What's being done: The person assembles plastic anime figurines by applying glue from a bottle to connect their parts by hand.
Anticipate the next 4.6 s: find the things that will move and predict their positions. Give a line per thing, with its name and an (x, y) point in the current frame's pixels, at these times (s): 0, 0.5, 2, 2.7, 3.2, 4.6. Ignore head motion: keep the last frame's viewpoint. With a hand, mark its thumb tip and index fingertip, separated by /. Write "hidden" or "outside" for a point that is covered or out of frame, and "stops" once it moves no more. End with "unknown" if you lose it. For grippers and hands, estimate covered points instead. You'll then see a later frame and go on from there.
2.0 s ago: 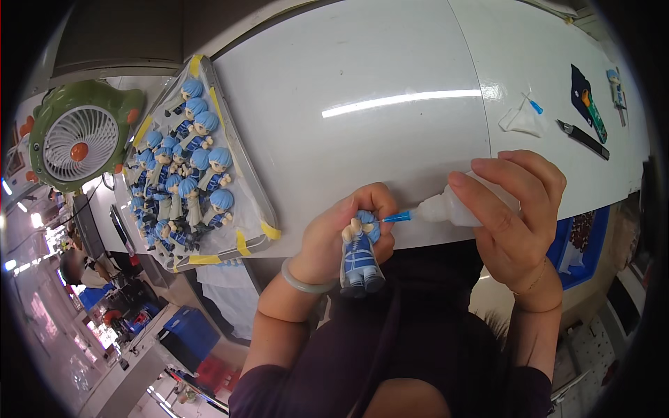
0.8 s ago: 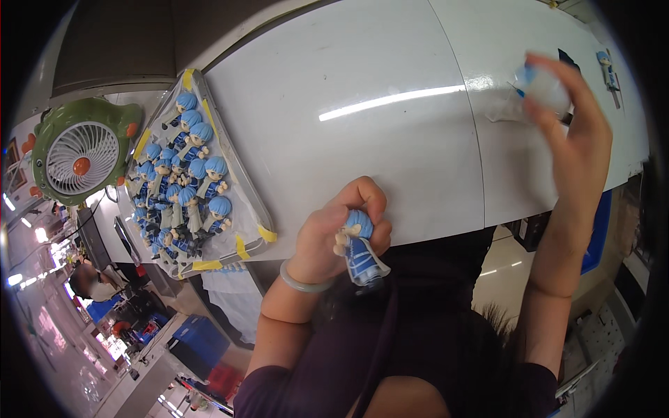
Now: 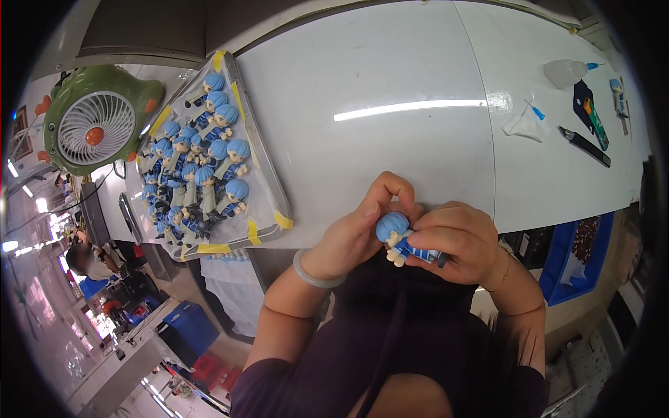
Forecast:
blue-haired anime figurine: (406, 241) (408, 246) (415, 227) (409, 235) (382, 235) (389, 237)
translucent glue bottle with blue needle tip: (566, 72) (566, 72) (566, 72) (566, 72) (566, 72) (486, 215)
left hand: (372, 206)/(402, 203) (392, 226)/(394, 209) (385, 200)/(412, 195) (392, 212)/(409, 199) (369, 201)/(395, 203) (384, 197)/(408, 208)
right hand: (405, 258)/(411, 237) (407, 262)/(412, 244) (402, 273)/(428, 243) (410, 257)/(413, 260) (591, 125)/(623, 115) (493, 222)/(481, 203)

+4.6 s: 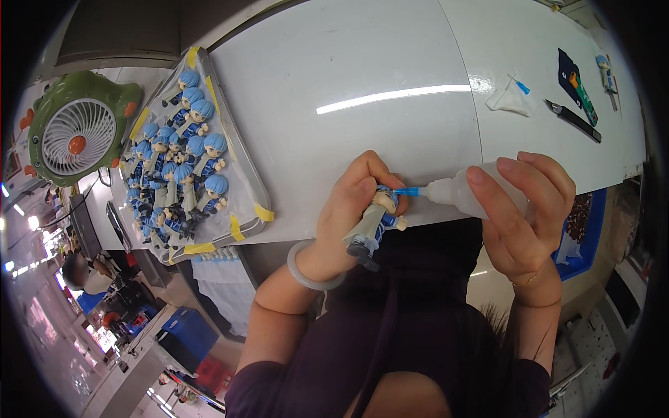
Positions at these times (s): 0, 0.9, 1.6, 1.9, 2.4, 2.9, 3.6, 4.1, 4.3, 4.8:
blue-haired anime figurine: (374, 222) (372, 219) (381, 209) (386, 214) (390, 217) (387, 218) (392, 195) (395, 195) (404, 181) (225, 185)
translucent glue bottle with blue needle tip: (476, 191) (539, 45) (537, 39) stops
white tissue with blue needle tip: (509, 99) (509, 99) (509, 99) (509, 99) (509, 99) (509, 99) (508, 99) (422, 154) (438, 161) (485, 121)
left hand: (366, 179)/(393, 190) (362, 185)/(385, 188) (363, 183)/(371, 154) (332, 169)/(382, 173) (353, 178)/(391, 187) (324, 188)/(387, 188) (357, 184)/(392, 164) (375, 188)/(389, 155) (385, 174)/(397, 153) (211, 193)/(211, 171)
right hand: (483, 200)/(469, 179) (530, 54)/(534, 34) (376, 244)/(389, 207) (383, 243)/(390, 214) (385, 243)/(391, 220) (382, 253)/(396, 215) (510, 119)/(512, 106) (437, 195)/(422, 183) (446, 199)/(437, 182) (487, 169)/(494, 144)

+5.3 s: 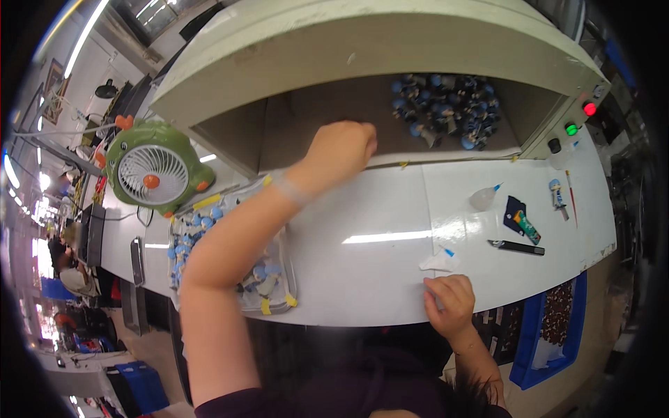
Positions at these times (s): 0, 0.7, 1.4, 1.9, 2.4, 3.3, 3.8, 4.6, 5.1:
blue-haired anime figurine: hidden (379, 142) (359, 325) (372, 322) (364, 326) (365, 321) (366, 322) (362, 324) (373, 321)
translucent glue bottle with blue needle tip: (483, 198) (483, 198) (483, 198) (483, 198) (483, 198) (483, 198) (485, 203) (424, 303) (428, 307)
left hand: (368, 150)/(366, 144) (383, 130)/(372, 133) (341, 292)/(359, 305) (365, 328)/(384, 298) (353, 319)/(374, 305) (354, 314)/(374, 304) (351, 316)/(379, 304) (347, 320)/(371, 305) (357, 322)/(373, 305)
right hand: (431, 294)/(430, 284) (430, 295)/(430, 289) (374, 342)/(372, 334) (370, 349)/(379, 338) (359, 351)/(376, 341) (485, 208)/(504, 182) (472, 212)/(476, 198) (420, 310)/(422, 289) (429, 309)/(425, 291)

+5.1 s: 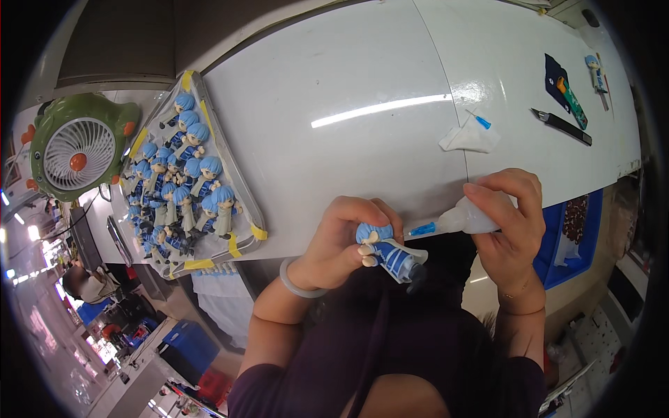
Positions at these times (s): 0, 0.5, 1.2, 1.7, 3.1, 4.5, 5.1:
blue-haired anime figurine: (390, 254) (393, 252) (466, 223) (460, 206) (332, 246) (324, 247) (326, 247)
translucent glue bottle with blue needle tip: (473, 215) (480, 207) (533, 157) (573, 161) (412, 227) (406, 224) (404, 226)
left hand: (361, 262)/(384, 221) (371, 267)/(388, 219) (460, 229)/(467, 197) (450, 208)/(461, 168) (296, 225)/(337, 204) (292, 231)/(324, 204) (289, 231)/(326, 203)
right hand: (470, 214)/(467, 188) (478, 206)/(474, 181) (524, 173)/(530, 143) (550, 169)/(557, 144) (418, 230)/(421, 203) (443, 227)/(420, 202) (439, 238)/(417, 211)

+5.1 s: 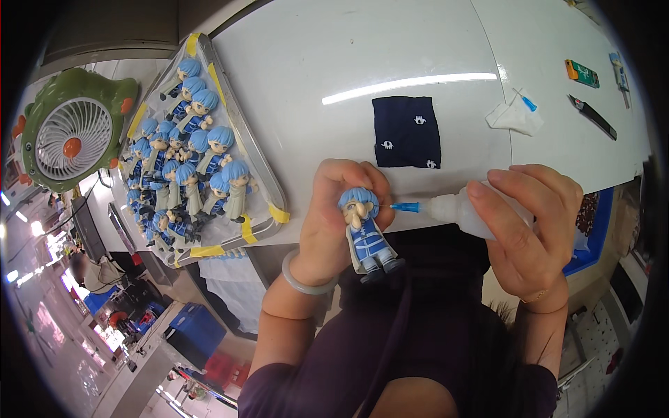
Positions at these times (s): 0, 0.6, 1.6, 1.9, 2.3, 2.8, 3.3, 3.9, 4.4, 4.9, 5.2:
blue-haired anime figurine: (367, 232) (364, 229) (384, 244) (389, 249) (390, 248) (392, 243) (391, 242) (375, 251) (365, 248) stops
translucent glue bottle with blue needle tip: (476, 210) (504, 193) (545, 36) (545, 36) (545, 36) (545, 36) (540, 36) (489, 191) (481, 211) (475, 225) (475, 231)
left hand: (325, 213)/(363, 179) (322, 204)/(363, 180) (371, 220)/(363, 162) (382, 230)/(361, 167) (388, 228)/(361, 173) (381, 224)/(378, 169) (359, 236)/(393, 196) (346, 252)/(386, 207) (328, 231)/(382, 203) (320, 232)/(380, 205) (321, 232)/(379, 204)
right hand: (490, 223)/(477, 192) (521, 192)/(511, 163) (405, 227)/(382, 195) (406, 231)/(385, 205) (406, 235)/(386, 204) (407, 230)/(391, 197) (542, 51)/(556, 25) (484, 207)/(478, 164) (501, 216)/(478, 196) (485, 225)/(469, 218) (470, 236)/(467, 230)

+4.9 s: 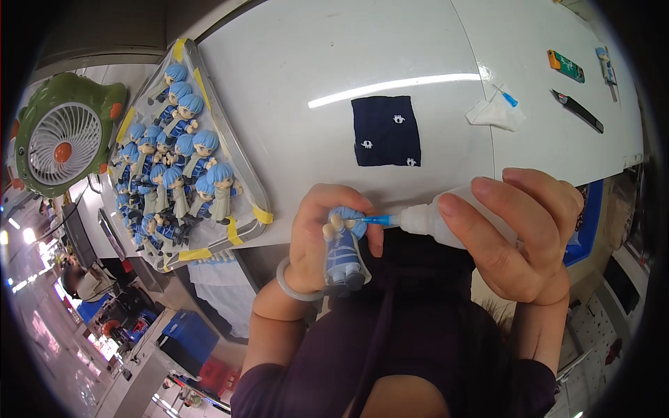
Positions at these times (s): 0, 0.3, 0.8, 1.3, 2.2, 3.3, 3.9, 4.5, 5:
blue-haired anime figurine: (344, 248) (346, 247) (347, 239) (348, 253) (379, 241) (381, 260) (386, 265) (388, 266) (400, 262)
translucent glue bottle with blue needle tip: (455, 220) (453, 225) (479, 169) (455, 159) stops
left hand: (300, 231)/(360, 204) (302, 232)/(360, 203) (302, 229)/(340, 188) (308, 225)/(351, 196) (395, 262)/(370, 213) (386, 260)/(392, 229) (388, 266)/(385, 250) (405, 256)/(399, 229) (401, 251)/(398, 229)
right hand: (466, 221)/(448, 213) (451, 232)/(445, 224) (492, 194)/(482, 148) (452, 198)/(450, 153) (409, 252)/(398, 218) (412, 248)/(385, 227) (414, 252)/(386, 222) (416, 251)/(397, 198) (409, 247)/(390, 208)

